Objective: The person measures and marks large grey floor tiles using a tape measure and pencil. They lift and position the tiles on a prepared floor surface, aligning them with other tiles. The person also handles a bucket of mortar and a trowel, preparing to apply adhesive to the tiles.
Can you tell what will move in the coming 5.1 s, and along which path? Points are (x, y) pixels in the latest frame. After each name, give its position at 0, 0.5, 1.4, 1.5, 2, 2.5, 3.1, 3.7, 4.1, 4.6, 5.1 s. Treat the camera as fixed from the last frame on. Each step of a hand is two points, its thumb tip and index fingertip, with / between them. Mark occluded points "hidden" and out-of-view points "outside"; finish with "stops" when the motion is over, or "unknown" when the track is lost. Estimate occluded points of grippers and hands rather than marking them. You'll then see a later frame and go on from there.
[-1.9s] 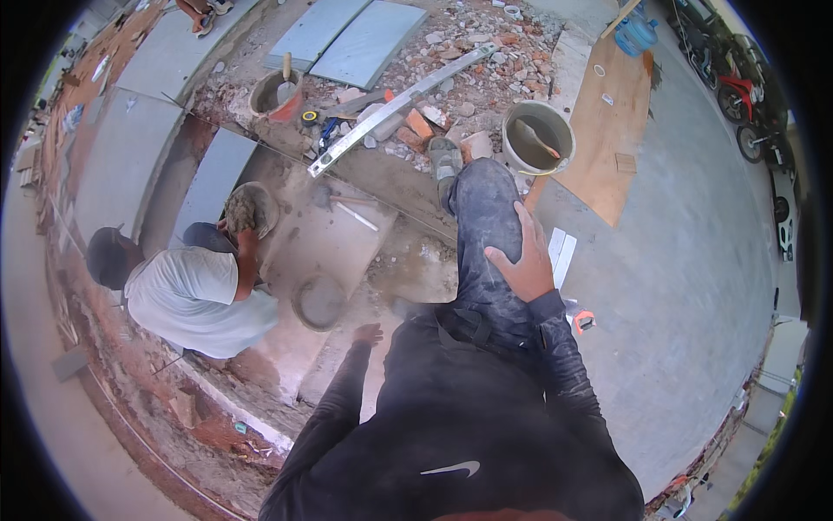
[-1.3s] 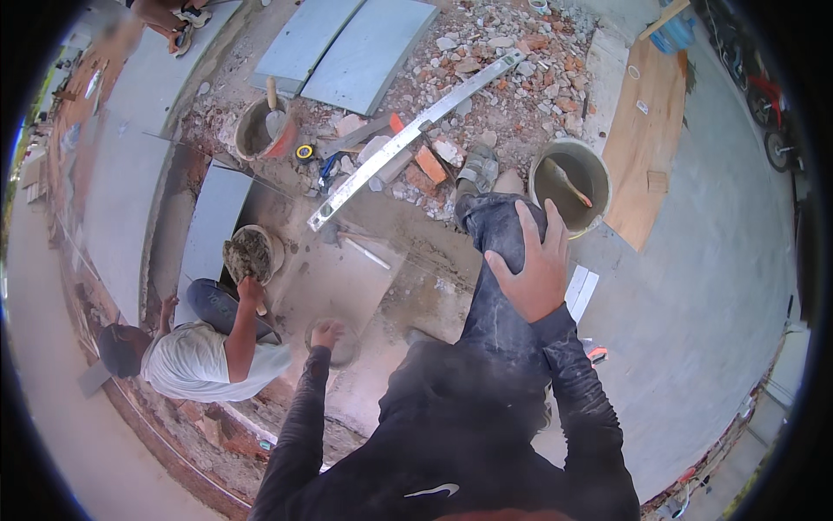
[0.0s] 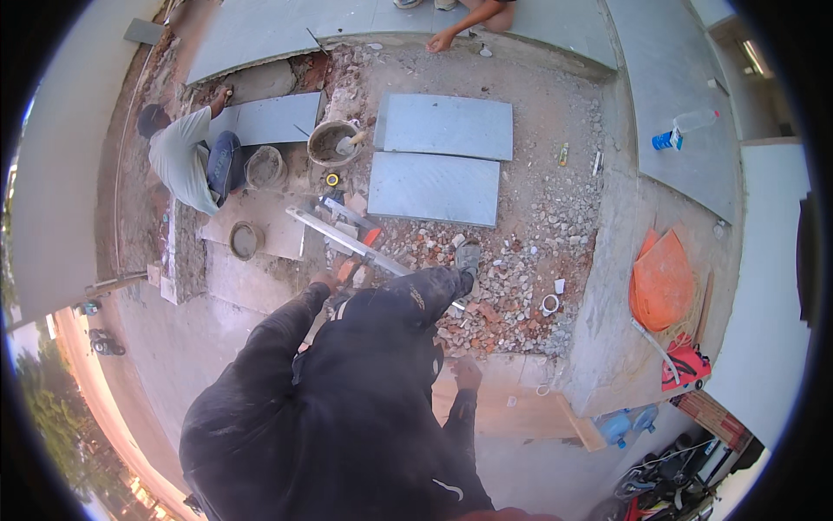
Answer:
left hand: (341, 281)/(336, 283) (457, 252)/(456, 259) (413, 270)/(412, 273) (401, 241)/(399, 244) (378, 195)/(364, 199) (376, 194)/(360, 205) (369, 215)/(366, 221) (378, 226)/(376, 231) (371, 199)/(368, 196) (371, 182)/(369, 178) (375, 216)/(375, 227)
right hand: (461, 361)/(459, 358) (579, 287)/(576, 287) (533, 222)/(531, 223) (515, 218)/(515, 218) (499, 214)/(501, 211) (492, 215)/(497, 214) (500, 217)/(502, 222) (504, 214)/(511, 221) (507, 215)/(513, 221) (511, 219)/(516, 223) (508, 189)/(505, 193)

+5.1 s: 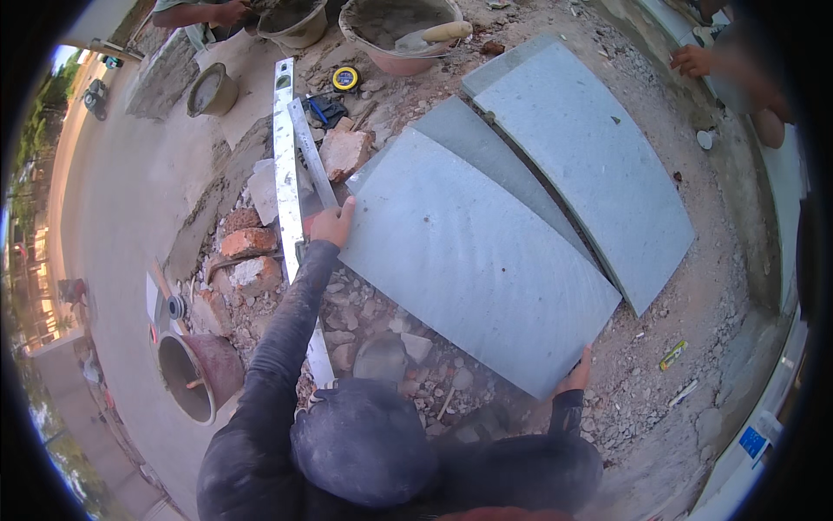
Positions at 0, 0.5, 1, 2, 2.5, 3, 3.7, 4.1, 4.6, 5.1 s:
large grey floor tile: (476, 258) (468, 288) (496, 340) (502, 373) (491, 367) (483, 372) (572, 273) (580, 257) (575, 252) (576, 263)
left hand: (353, 200)/(343, 216) (339, 263)/(342, 268) (344, 296)/(349, 295) (328, 256)/(327, 264) (330, 250)/(322, 255) (338, 267)/(330, 267) (391, 86)/(397, 104) (405, 78)/(409, 102) (408, 81)/(413, 104) (400, 85)/(409, 111)
right hand: (587, 348)/(574, 342) (608, 383)/(602, 371) (615, 406)/(609, 381) (579, 394)/(568, 398) (579, 395)/(571, 393) (589, 399)/(591, 391) (681, 348)/(664, 343) (684, 341)/(667, 335) (685, 343)/(667, 335) (682, 348)/(663, 339)

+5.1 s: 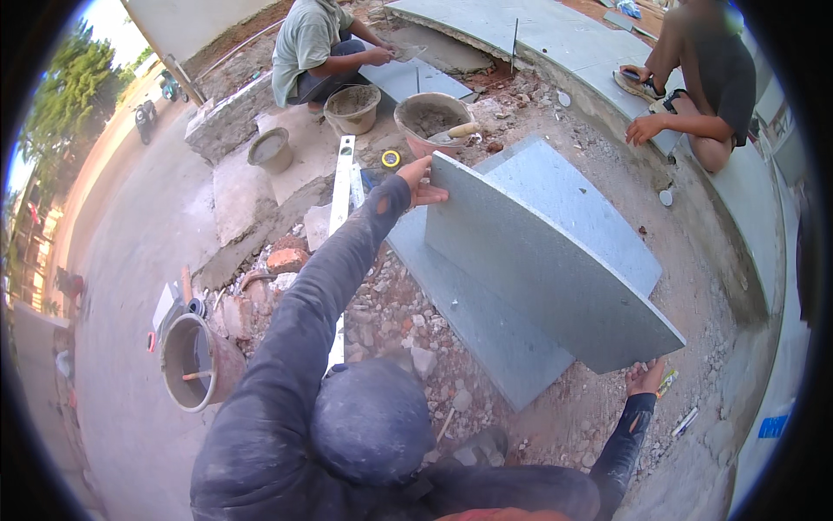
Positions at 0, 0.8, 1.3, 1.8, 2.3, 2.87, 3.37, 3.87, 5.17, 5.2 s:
large grey floor tile: (547, 263) (535, 286) (540, 293) (536, 295) (527, 308) (490, 349) (481, 357) (495, 323) (480, 291) (480, 291)
left hand: (435, 155)/(437, 177) (404, 174)/(417, 193) (422, 178)/(424, 180) (418, 179)/(419, 180) (405, 197)/(404, 190) (362, 258)/(363, 265) (372, 285)/(356, 302) (399, 255)/(386, 270) (349, 402)/(339, 388) (346, 415)/(338, 400)
right hand: (665, 352)/(646, 353) (652, 379)/(638, 373) (649, 380)/(637, 376) (647, 381)/(635, 376) (642, 387)/(634, 382) (608, 420)/(603, 409) (587, 423)/(574, 419) (585, 404)/(574, 400) (605, 518)/(597, 520) outside

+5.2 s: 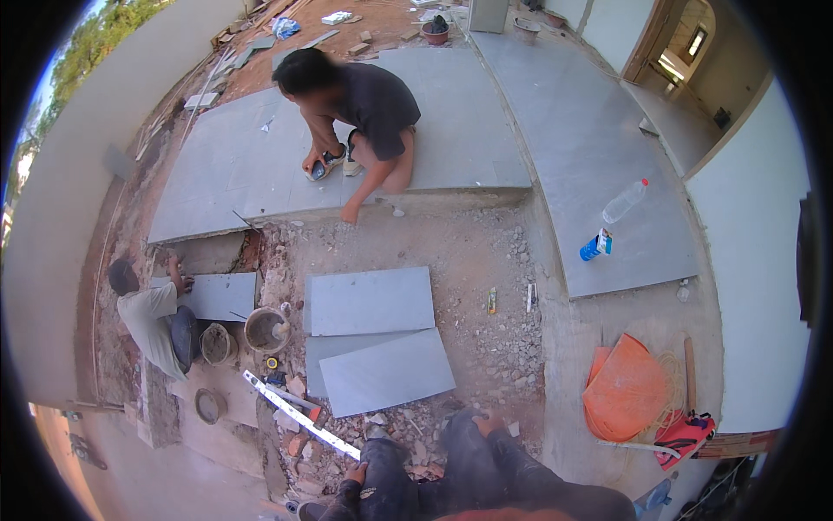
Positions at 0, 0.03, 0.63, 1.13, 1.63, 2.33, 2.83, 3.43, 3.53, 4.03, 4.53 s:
left hand: (366, 460)/(362, 460) (369, 463)/(366, 463) (455, 347)/(448, 351) (473, 255)/(465, 258) (484, 119)/(481, 129) (430, 37)/(433, 43) (383, 15)/(384, 21) (350, 18)/(353, 23) (348, 19)/(352, 25) (264, 31)/(265, 34) (271, 49)/(271, 53)
right hand: (474, 413)/(482, 412) (480, 415)/(488, 413) (567, 320)/(563, 324) (564, 182)/(564, 187) (535, 81)/(540, 64) (499, 41)/(504, 51) (441, 3)/(442, 7) (381, 4)/(382, 7) (363, 2)/(363, 4) (313, 17)/(314, 20) (281, 29)/(283, 31)

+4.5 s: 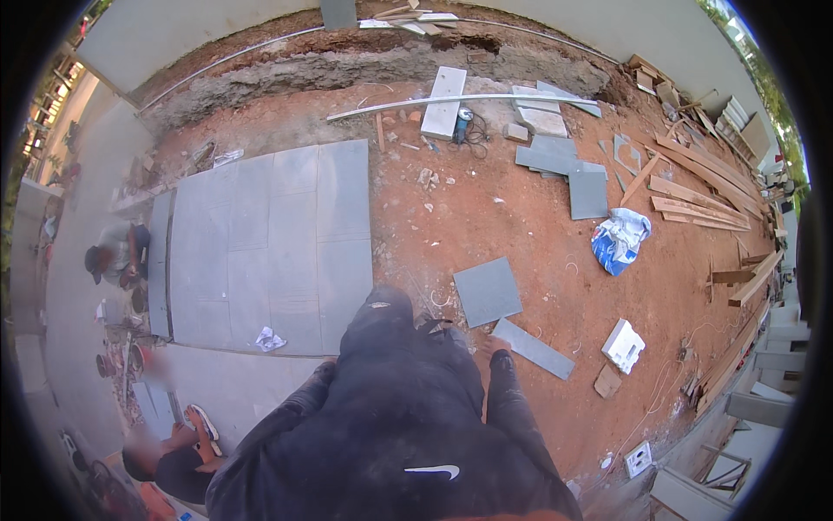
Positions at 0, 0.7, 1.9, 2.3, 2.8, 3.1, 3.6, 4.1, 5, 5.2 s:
teal and pink tape measure: hidden hidden hidden (134, 190) (134, 190) (134, 190) (134, 190) (134, 191) (121, 132) (121, 131)
left hand: (344, 361)/(341, 358) (359, 131)/(359, 135) (232, 125)/(234, 128) (229, 126)/(233, 123) (193, 125)/(196, 126) (145, 132)/(147, 134) (142, 128)/(148, 129) (141, 140)/(141, 150) (124, 137)/(127, 137) (126, 135)/(126, 136)
right hand: (488, 332)/(487, 333) (470, 170)/(469, 175) (312, 63)/(314, 63) (260, 64)/(262, 67) (167, 84)/(168, 85) (148, 108)/(150, 109) (128, 156)/(130, 156) (138, 190)/(134, 190) (120, 128)/(119, 139) (121, 125)/(119, 137)

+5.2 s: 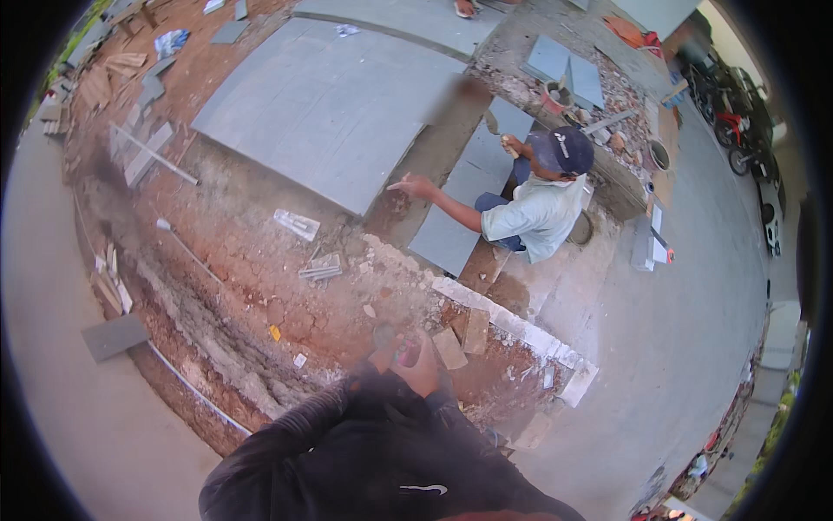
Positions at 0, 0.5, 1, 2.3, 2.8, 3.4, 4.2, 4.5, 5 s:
teal and pink tape measure: (407, 353) (351, 340) (329, 303) (130, 164) (114, 135) (119, 106) (164, 38) (178, 25) (175, 13)
left hand: (402, 336)/(411, 346) (340, 325)/(357, 325) (322, 296)/(327, 301) (125, 180)/(126, 186) (116, 140)/(119, 143) (118, 111)/(119, 115) (165, 35)/(164, 37) (177, 26)/(178, 28) (166, 19)/(167, 19)
right hand: (397, 366)/(419, 335) (349, 355)/(342, 326) (325, 315)/(313, 296) (130, 164)/(130, 160) (113, 136)/(115, 131) (118, 108)/(122, 103) (161, 39)/(166, 36) (175, 28)/(180, 27) (174, 15)/(178, 16)

